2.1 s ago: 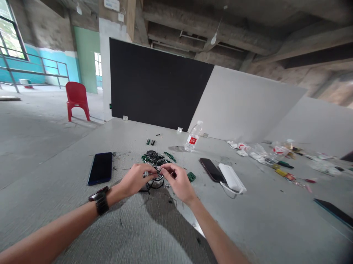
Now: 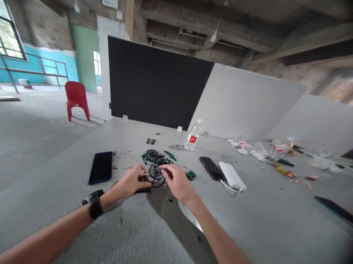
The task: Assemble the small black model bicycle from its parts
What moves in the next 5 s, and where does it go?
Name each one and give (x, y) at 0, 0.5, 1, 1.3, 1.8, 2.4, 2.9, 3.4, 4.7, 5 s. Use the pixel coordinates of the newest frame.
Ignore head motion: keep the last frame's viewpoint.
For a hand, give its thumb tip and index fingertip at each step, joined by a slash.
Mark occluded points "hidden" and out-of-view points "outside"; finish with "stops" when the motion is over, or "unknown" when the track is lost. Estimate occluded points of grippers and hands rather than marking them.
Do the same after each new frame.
black model bicycle frame: (145, 183) (143, 179) (144, 176) (145, 177) (145, 173) (148, 169) (148, 169) (151, 175) (151, 180) (153, 184)
left hand: (151, 183)/(147, 174) (154, 174)/(149, 173) (152, 166)/(147, 168) (153, 167)/(147, 167) (153, 168)/(153, 165) (152, 171)/(147, 166) (153, 171)/(148, 166) (157, 179)/(152, 173) (157, 179)/(155, 172) (159, 185)/(159, 177)
right hand: (164, 170)/(159, 168) (166, 165)/(164, 164) (162, 167)/(162, 163) (159, 170)/(163, 169) (157, 172)/(157, 173) (159, 168)/(158, 167) (160, 169)/(159, 170) (160, 169)/(162, 168) (159, 168)/(158, 164) (156, 172)/(156, 165)

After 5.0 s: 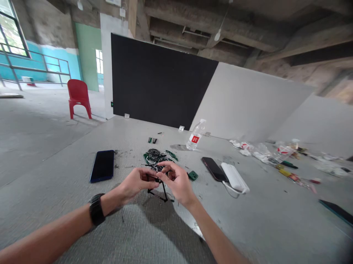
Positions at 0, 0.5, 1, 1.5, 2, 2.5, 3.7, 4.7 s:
black model bicycle frame: (157, 185) (152, 173) (156, 175) (153, 190) (145, 182) (144, 176) (144, 176) (139, 160)
left hand: (161, 185)/(161, 178) (156, 172)/(155, 164) (144, 161)/(159, 166) (160, 185)/(160, 195) (154, 172)/(156, 178) (149, 162)/(152, 168) (150, 166)/(153, 167) (139, 154)/(144, 154)
right hand: (158, 172)/(158, 165) (158, 173)/(158, 174) (165, 168)/(163, 171) (161, 177)/(157, 180) (174, 164)/(172, 167) (171, 167)/(167, 173) (168, 177)/(168, 178) (160, 181)/(161, 182)

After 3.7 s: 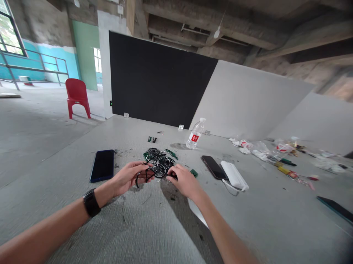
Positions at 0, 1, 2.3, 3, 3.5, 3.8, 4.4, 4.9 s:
black model bicycle frame: (145, 175) (139, 159) (138, 157) (139, 158) (139, 159) (139, 159) (137, 157) (136, 156)
left hand: (150, 166)/(153, 166) (139, 153)/(144, 153) (136, 149)/(143, 151) (137, 151)/(143, 153) (138, 151)/(143, 153) (137, 152)/(143, 153) (135, 150)/(142, 152) (132, 148)/(139, 150)
right hand: (168, 176)/(168, 176) (161, 180)/(161, 181) (155, 165)/(155, 166) (172, 165)/(172, 163) (175, 161)/(173, 162) (180, 159)/(179, 161) (178, 164)/(178, 167) (153, 166)/(154, 165)

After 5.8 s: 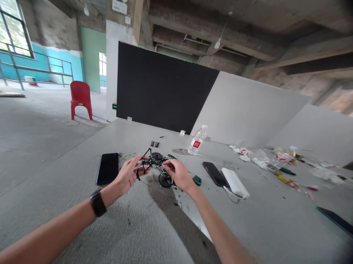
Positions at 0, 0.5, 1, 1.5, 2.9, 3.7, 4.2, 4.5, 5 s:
black model bicycle frame: (145, 164) (149, 173) (150, 175) (149, 173) (145, 164) stops
left hand: (143, 156)/(148, 158) (150, 161)/(155, 164) (152, 163)/(157, 166) (149, 161)/(153, 163) (144, 156)/(148, 158) (145, 157)/(149, 159) stops
right hand: (164, 164)/(163, 166) (166, 171)/(164, 171) (167, 171)/(166, 168) (163, 174)/(160, 169) (183, 170)/(181, 173) (181, 168)/(179, 170) (175, 170)/(173, 170) (172, 173)/(167, 171) (168, 174)/(165, 174)

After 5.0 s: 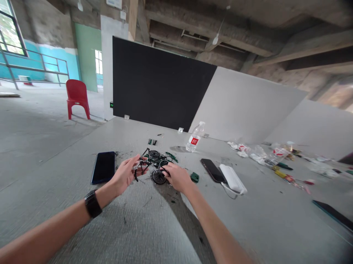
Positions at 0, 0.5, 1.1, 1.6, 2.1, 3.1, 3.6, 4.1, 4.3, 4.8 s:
black model bicycle frame: (142, 164) (142, 164) (142, 164) (142, 165) (141, 165) (143, 166) (142, 166) (145, 171) stops
left hand: (142, 156)/(146, 159) (142, 155)/(146, 159) (142, 155)/(147, 159) (142, 156)/(147, 160) (142, 155)/(147, 159) (143, 156)/(147, 160) (143, 156)/(147, 160) (146, 159)/(151, 162) stops
right hand: (165, 172)/(162, 172) (167, 166)/(166, 168) (168, 168)/(167, 168) (169, 168)/(168, 166) (168, 167)/(170, 169) (172, 163)/(180, 165) (173, 159)/(179, 164) (165, 161)/(161, 162) (161, 164)/(160, 161) (160, 164)/(160, 165)

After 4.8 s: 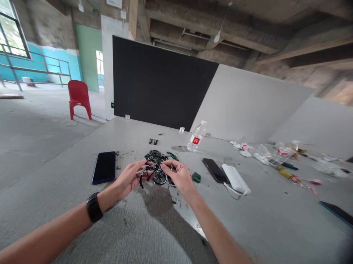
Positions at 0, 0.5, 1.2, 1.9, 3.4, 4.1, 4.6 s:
right hand: (161, 164)/(161, 165) (158, 168)/(158, 166) (161, 166)/(160, 162) (161, 175)/(152, 167) (155, 182)/(146, 172) stops

